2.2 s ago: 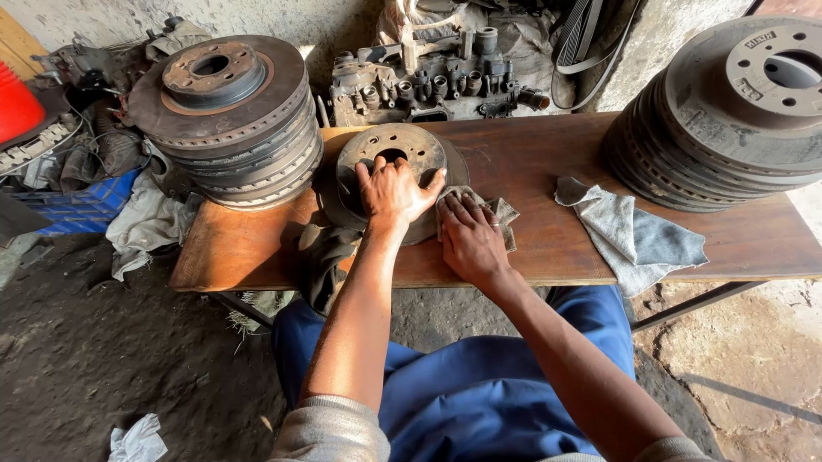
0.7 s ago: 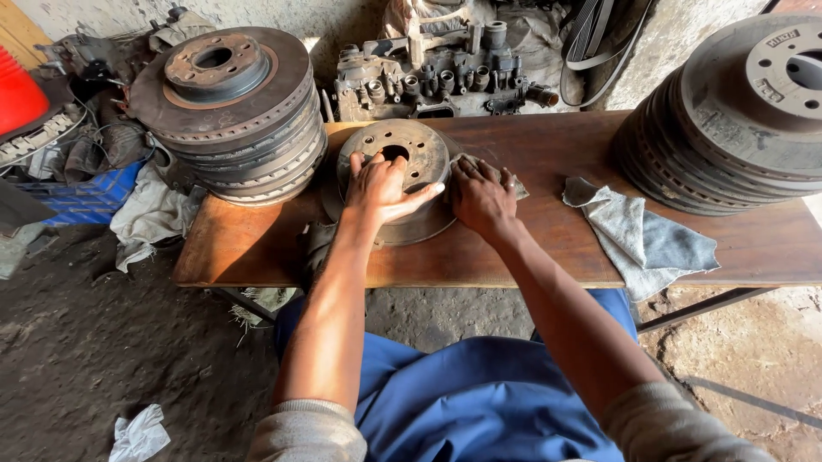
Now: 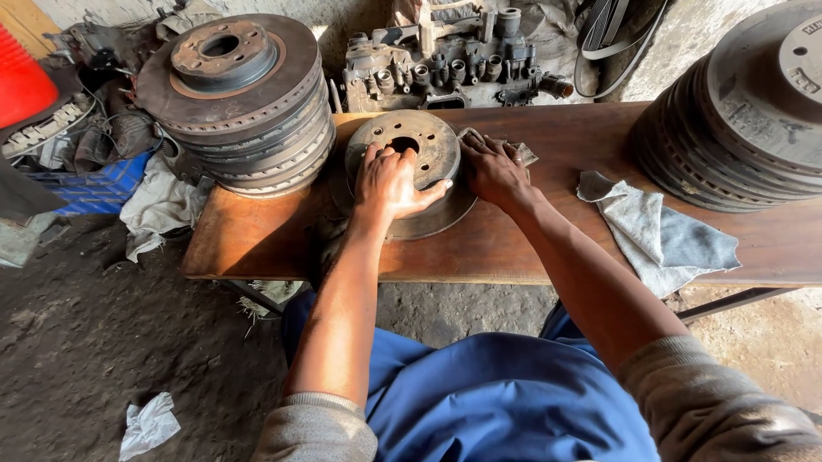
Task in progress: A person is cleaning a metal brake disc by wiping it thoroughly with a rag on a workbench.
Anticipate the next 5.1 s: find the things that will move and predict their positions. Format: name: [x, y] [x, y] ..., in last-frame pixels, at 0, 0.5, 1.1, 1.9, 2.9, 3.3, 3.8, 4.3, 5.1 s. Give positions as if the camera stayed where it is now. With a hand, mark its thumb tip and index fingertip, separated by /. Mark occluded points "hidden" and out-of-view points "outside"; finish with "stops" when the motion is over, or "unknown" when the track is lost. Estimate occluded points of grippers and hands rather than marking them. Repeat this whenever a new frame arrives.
dirty grey-brown rag: [498, 157] [503, 185] [489, 215] [476, 215] [499, 157] [499, 162] [501, 186] [490, 212] [482, 211]
left hand: [447, 187]/[410, 172] [449, 186]/[411, 170] [449, 187]/[411, 169] [447, 184]/[409, 171] [472, 169]/[423, 158] [452, 179]/[416, 163] stops
right hand: [462, 164]/[454, 140] [462, 190]/[463, 171] [447, 224]/[445, 205] [444, 221]/[438, 208] [465, 164]/[460, 145] [465, 171]/[461, 149] [461, 195]/[462, 177] [445, 221]/[446, 204] [443, 221]/[440, 207]

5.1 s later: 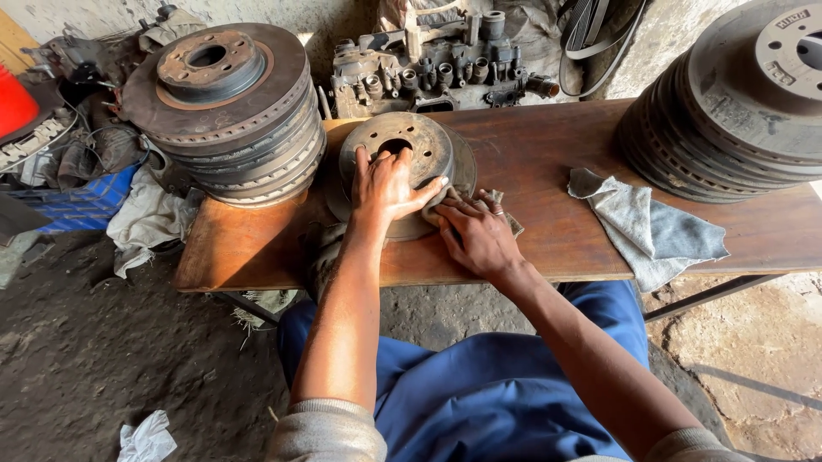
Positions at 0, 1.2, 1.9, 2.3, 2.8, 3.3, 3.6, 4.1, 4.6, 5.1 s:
dirty grey-brown rag: [475, 213] [489, 157] [494, 184] [487, 203] [468, 225] [479, 208] [484, 192] [487, 165] [489, 158] [493, 183]
left hand: [442, 181]/[409, 168] [445, 182]/[410, 169] [445, 184]/[409, 166] [444, 182]/[409, 165] [443, 183]/[408, 167] [455, 163]/[412, 153] [460, 152]/[412, 151] [453, 170]/[411, 167] [444, 190]/[408, 175] [442, 189]/[406, 177]
right hand: [437, 224]/[433, 210] [457, 173]/[450, 149] [449, 193]/[457, 181] [440, 212]/[447, 201] [422, 232]/[425, 217] [436, 208]/[441, 190] [449, 203]/[450, 183] [452, 178]/[450, 159] [452, 174]/[447, 150] [451, 192]/[453, 177]

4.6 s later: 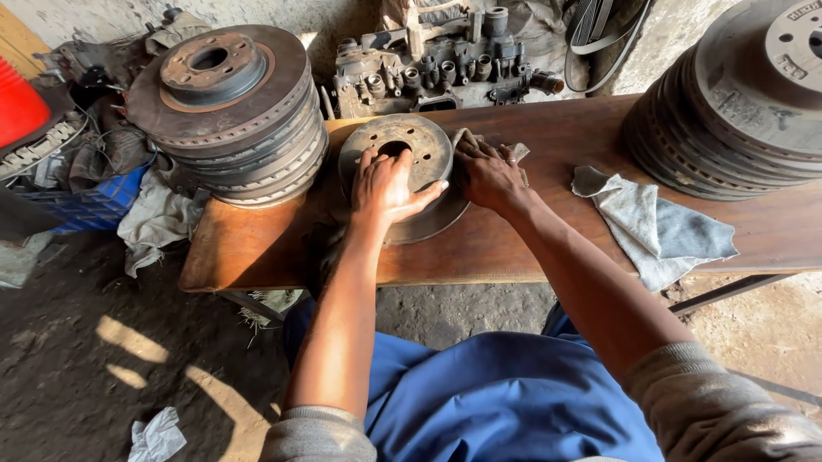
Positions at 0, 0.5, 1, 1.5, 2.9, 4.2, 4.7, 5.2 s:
dirty grey-brown rag: [489, 155] [493, 180] [483, 209] [464, 231] [430, 242] [489, 160] [490, 157] [489, 190]
left hand: [443, 188]/[408, 174] [442, 188]/[406, 176] [442, 185]/[408, 173] [442, 185]/[408, 167] [441, 186]/[404, 171] [472, 170]/[415, 156] [445, 189]/[412, 169] [447, 188]/[412, 166]
right hand: [452, 173]/[447, 149] [451, 191]/[454, 175] [440, 221]/[443, 203] [416, 244]/[419, 225] [401, 258]/[393, 241] [461, 180]/[458, 157] [459, 176]/[457, 151] [455, 204]/[455, 182]

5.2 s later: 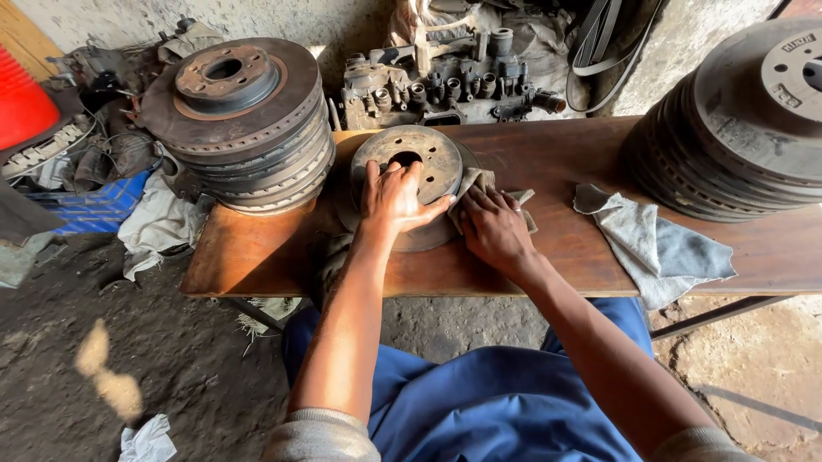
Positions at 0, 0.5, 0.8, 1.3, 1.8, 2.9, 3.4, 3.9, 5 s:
dirty grey-brown rag: [493, 203] [472, 232] [444, 249] [429, 249] [412, 246] [462, 231] [486, 206] [489, 191] [475, 230]
left hand: [452, 199]/[418, 176] [452, 200]/[420, 176] [453, 197]/[421, 176] [453, 196]/[419, 182] [451, 195]/[419, 182] [435, 212]/[412, 181] [428, 207]/[411, 183] [444, 196]/[411, 183] [458, 181]/[417, 176]
right hand: [459, 215]/[460, 194] [434, 246]/[437, 222] [405, 264]/[407, 241] [382, 271]/[386, 244] [368, 274]/[365, 256] [435, 256]/[431, 229] [463, 233]/[459, 206] [463, 208]/[460, 184] [448, 256]/[446, 230]

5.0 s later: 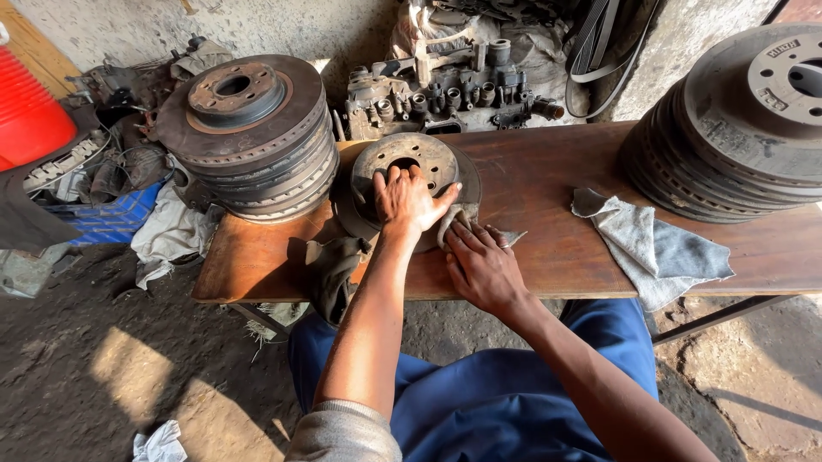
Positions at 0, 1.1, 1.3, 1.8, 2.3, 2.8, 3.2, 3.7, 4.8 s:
dirty grey-brown rag: [475, 232] [490, 180] [488, 173] [481, 213] [475, 224] [485, 185] [486, 176] [484, 209] [489, 177]
left hand: [458, 185]/[418, 181] [439, 206]/[410, 186] [447, 200]/[413, 185] [447, 200]/[412, 184] [447, 199]/[412, 185] [456, 186]/[416, 178] [460, 181]/[417, 178] [461, 181]/[417, 176] [441, 201]/[410, 187]
right hand: [449, 258]/[447, 232] [459, 191]/[460, 170] [456, 185]/[456, 167] [452, 235]/[451, 212] [453, 243]/[450, 218] [459, 197]/[459, 178] [457, 191]/[456, 172] [455, 231]/[455, 209] [458, 186]/[459, 170]

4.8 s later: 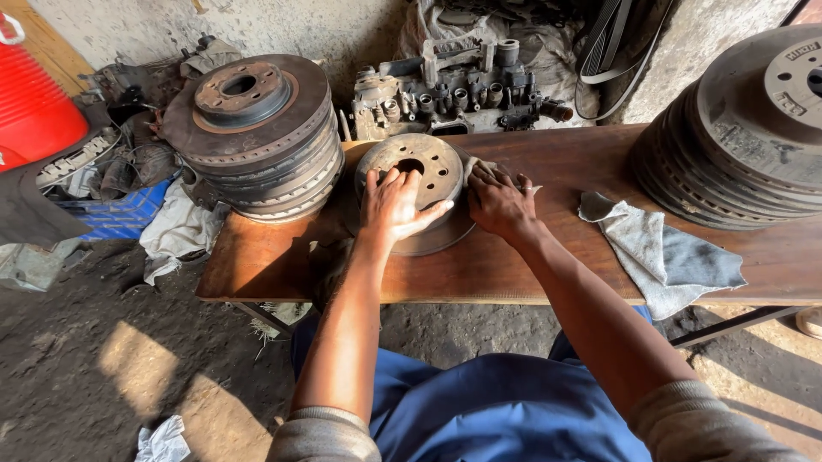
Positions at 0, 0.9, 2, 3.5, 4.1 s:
dirty grey-brown rag: [496, 180] [487, 223] [450, 255] [491, 194] [485, 178]
right hand: [464, 189]/[465, 172] [456, 242]/[456, 217] [417, 274]/[415, 251] [473, 207]/[478, 192] [482, 191]/[488, 172]

